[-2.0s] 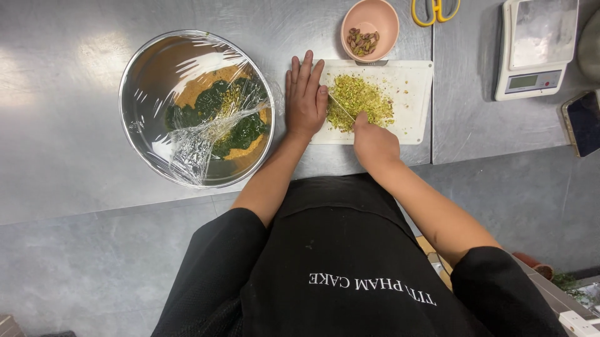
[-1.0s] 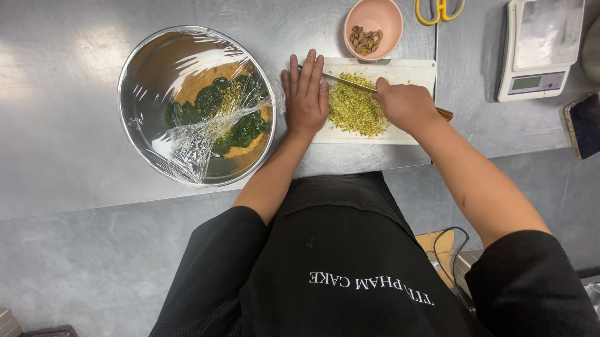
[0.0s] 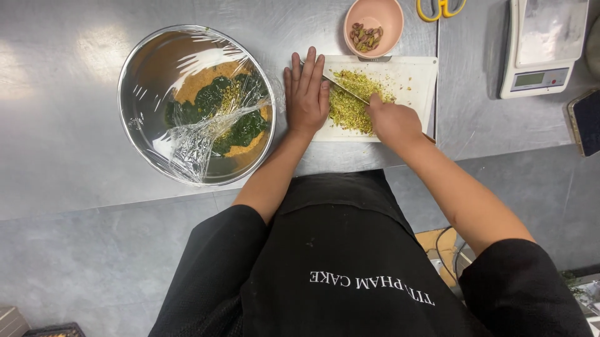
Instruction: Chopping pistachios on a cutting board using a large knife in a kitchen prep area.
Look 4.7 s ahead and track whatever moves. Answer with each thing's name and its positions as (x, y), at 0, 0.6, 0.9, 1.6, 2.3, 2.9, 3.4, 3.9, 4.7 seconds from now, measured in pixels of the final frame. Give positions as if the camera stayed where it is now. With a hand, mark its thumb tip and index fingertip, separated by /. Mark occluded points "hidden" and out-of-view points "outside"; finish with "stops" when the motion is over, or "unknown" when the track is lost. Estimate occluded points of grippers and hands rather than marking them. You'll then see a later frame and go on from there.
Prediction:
large knife with wooden handle: (360, 99) (368, 79) (367, 89) (351, 117) (342, 117) (339, 118) (356, 111) (347, 118) (343, 118)
left hand: (325, 82)/(322, 56) (324, 80)/(322, 55) (323, 81)/(322, 56) (322, 80)/(327, 72) (319, 78)/(326, 67) (321, 79)/(325, 60) (336, 115)/(333, 104) (330, 97)/(324, 68) (324, 89)/(327, 64)
right hand: (368, 111)/(379, 109) (380, 87)/(394, 82) (380, 98)/(391, 95) (357, 130)/(366, 120) (351, 137)/(355, 132) (343, 131)/(351, 128) (358, 126)/(367, 125) (351, 134)/(361, 135) (346, 135)/(355, 132)

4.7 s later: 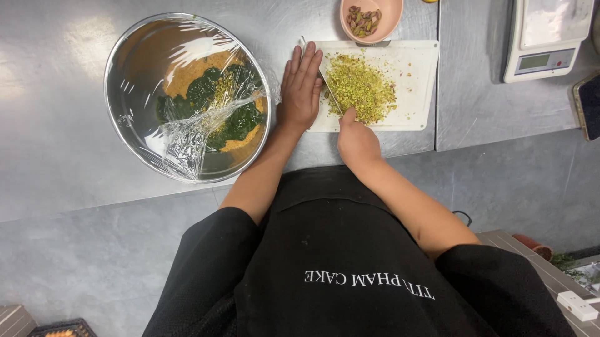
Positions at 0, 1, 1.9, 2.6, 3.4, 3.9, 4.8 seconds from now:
large knife with wooden handle: (337, 106) (342, 99) (348, 89) (333, 93) (327, 93) (328, 93) (381, 95)
left hand: (317, 76)/(320, 48) (315, 78)/(311, 57) (313, 71)/(310, 58) (307, 46)/(308, 19) (305, 45)/(309, 19) (306, 47)/(311, 22) (317, 93)/(301, 64)
right hand: (342, 123)/(351, 120) (346, 114)/(355, 111) (360, 106)/(365, 89) (346, 111)/(348, 103) (336, 114)/(341, 101) (335, 111)/(339, 107) (391, 110)/(401, 109)

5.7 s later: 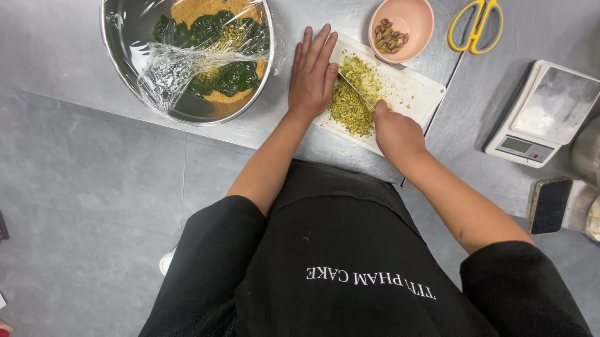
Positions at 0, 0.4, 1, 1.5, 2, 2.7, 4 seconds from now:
large knife with wooden handle: (367, 102) (361, 104) (351, 106) (345, 109) (342, 108) (350, 106) (364, 110)
left hand: (333, 63)/(333, 34) (327, 59)/(331, 33) (322, 58)/(327, 31) (319, 59)/(325, 29) (320, 58)/(326, 27) (321, 56)/(327, 32) (335, 63)/(341, 50)
right hand: (374, 118)/(383, 117) (370, 122)/(375, 117) (359, 126)/(363, 118) (355, 128)/(359, 118) (351, 128)/(357, 115) (356, 122)/(362, 118) (367, 126)/(376, 126)

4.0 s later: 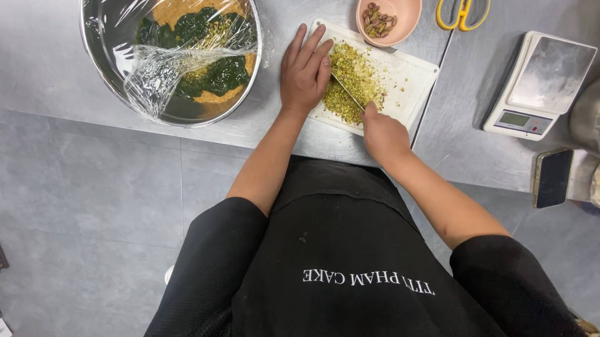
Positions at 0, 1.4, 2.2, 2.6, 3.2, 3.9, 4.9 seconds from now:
large knife with wooden handle: (358, 104) (359, 100) (367, 77) (364, 86) (372, 73) (369, 97) (345, 98)
left hand: (325, 58)/(331, 45) (318, 57)/(319, 34) (317, 51)/(316, 29) (317, 55)/(317, 29) (316, 54)/(317, 32) (319, 56)/(313, 26) (314, 54)/(311, 27)
right hand: (363, 120)/(371, 120) (367, 111)/(375, 110) (374, 92)/(387, 88) (370, 97)/(382, 94) (378, 77)/(394, 75) (375, 111)/(386, 111) (346, 112)/(355, 112)

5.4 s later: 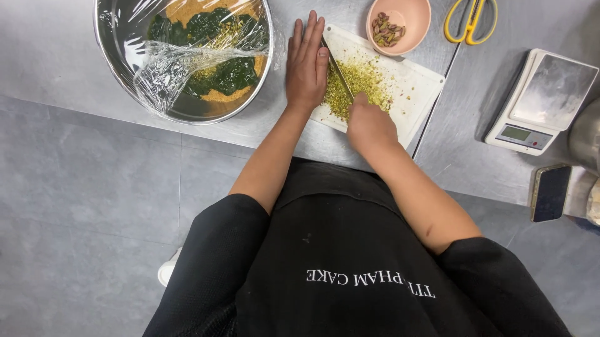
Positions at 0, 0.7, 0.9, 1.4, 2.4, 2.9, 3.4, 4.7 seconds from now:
large knife with wooden handle: (349, 93) (349, 93) (349, 95) (365, 103) (346, 106) (349, 109) (384, 108) (357, 125)
left hand: (321, 49)/(320, 20) (323, 50)/(320, 21) (324, 51)/(325, 24) (332, 56)/(335, 34) (323, 54)/(327, 32) (323, 56)/(328, 32) (345, 79)/(349, 60) (337, 79)/(344, 63)
right hand: (352, 106)/(359, 106) (355, 109)/(361, 108) (355, 111)/(361, 110) (369, 115)/(376, 116) (349, 127)/(355, 120) (356, 124)/(361, 123) (394, 122)/(403, 123) (362, 144)/(369, 139)

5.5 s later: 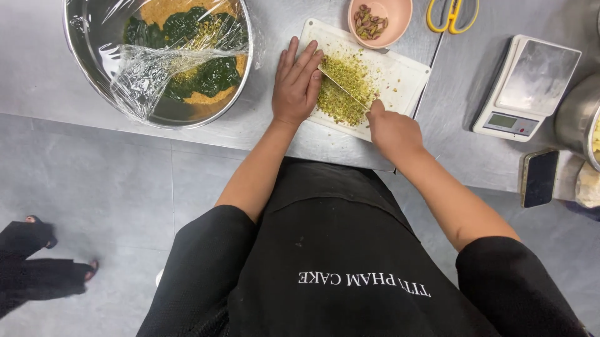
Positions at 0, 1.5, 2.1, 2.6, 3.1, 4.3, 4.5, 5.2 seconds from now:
large knife with wooden handle: (362, 105) (394, 130) (342, 107) (348, 106) (339, 97) (369, 85) (382, 82) (431, 103)
left hand: (318, 71)/(323, 53) (292, 113)/(279, 96) (315, 102)/(313, 93) (321, 99)/(324, 87) (315, 56)/(312, 24) (347, 121)/(353, 90) (348, 120)/(354, 88) (331, 126)/(334, 116)
right hand: (369, 119)/(379, 118) (401, 149)/(408, 148) (350, 128)/(355, 124) (354, 122)/(361, 119) (351, 120)/(354, 106) (368, 105)/(369, 112) (378, 101)/(378, 108) (426, 126)/(435, 120)

